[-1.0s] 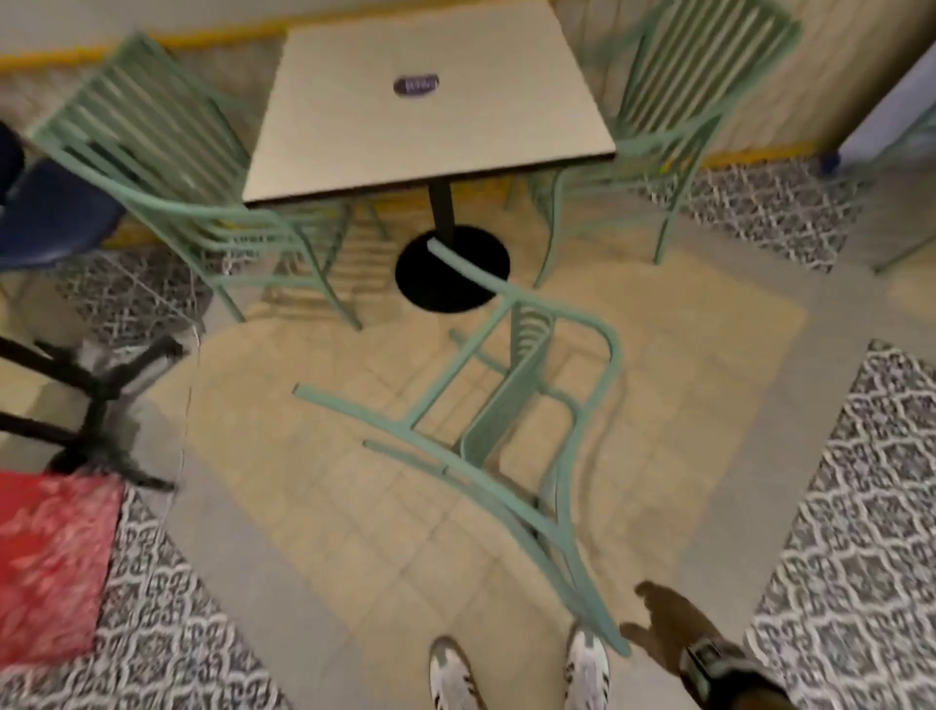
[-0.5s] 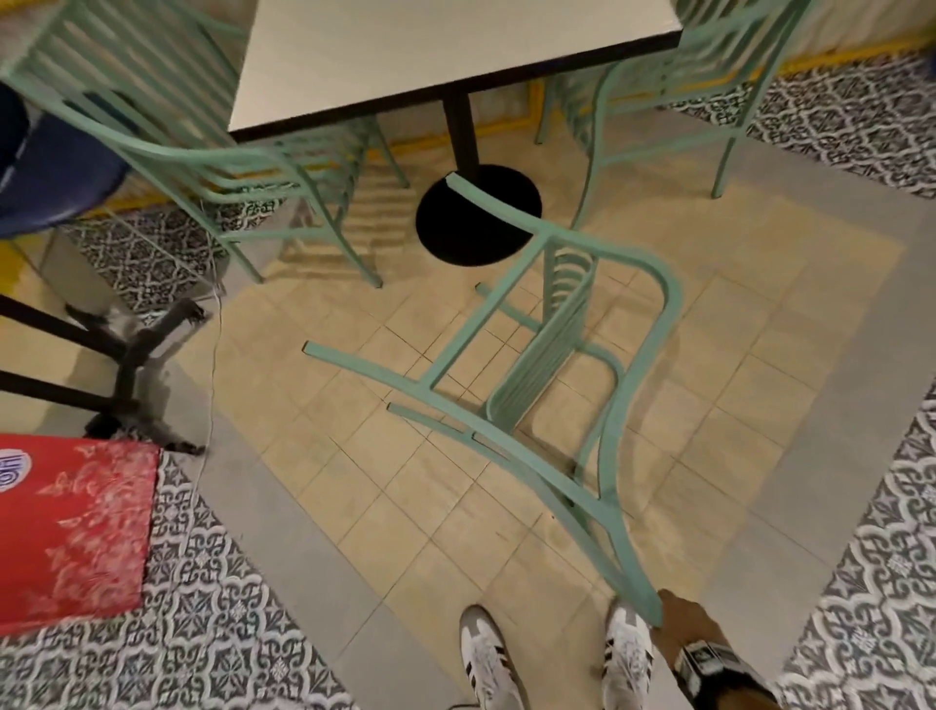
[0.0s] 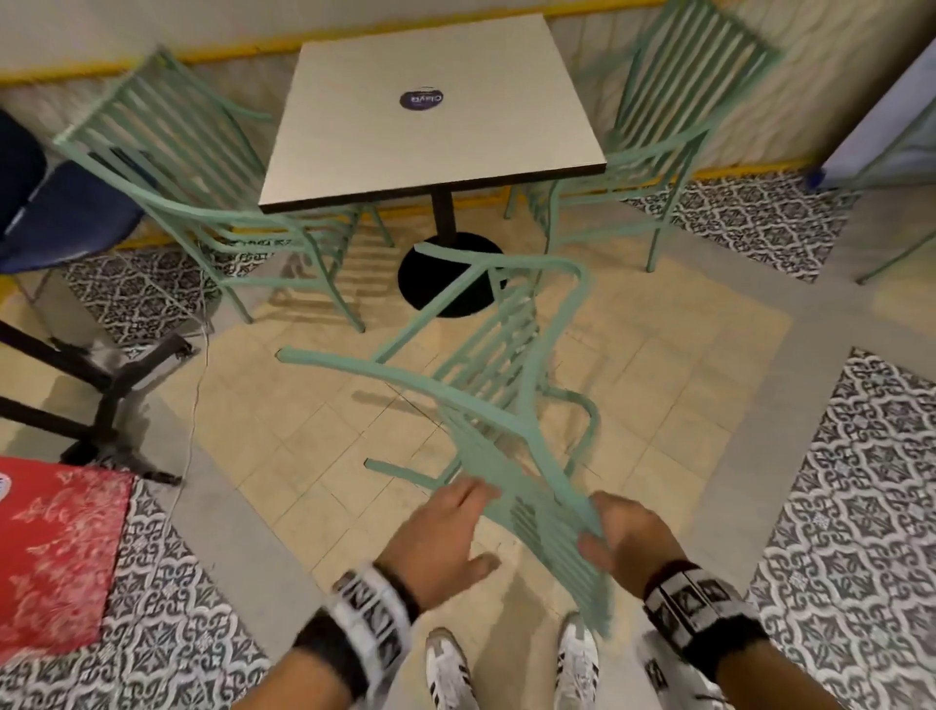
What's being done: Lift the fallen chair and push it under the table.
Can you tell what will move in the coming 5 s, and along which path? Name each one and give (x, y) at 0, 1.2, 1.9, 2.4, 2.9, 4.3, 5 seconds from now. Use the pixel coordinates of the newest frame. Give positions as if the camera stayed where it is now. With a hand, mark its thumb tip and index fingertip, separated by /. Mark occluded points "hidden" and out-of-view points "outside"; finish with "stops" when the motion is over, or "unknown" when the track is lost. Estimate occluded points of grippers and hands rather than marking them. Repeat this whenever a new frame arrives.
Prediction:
green slatted armchair: (494, 425) (465, 405) (459, 437) (462, 448) hidden hidden hidden
left hand: (505, 560)/(506, 491) (335, 463)/(319, 450) (336, 547)/(325, 535) (327, 566)/(328, 536) unknown
right hand: (577, 538)/(586, 522) (615, 435)/(638, 424) (600, 504)/(613, 496) (595, 516)/(611, 511) unknown

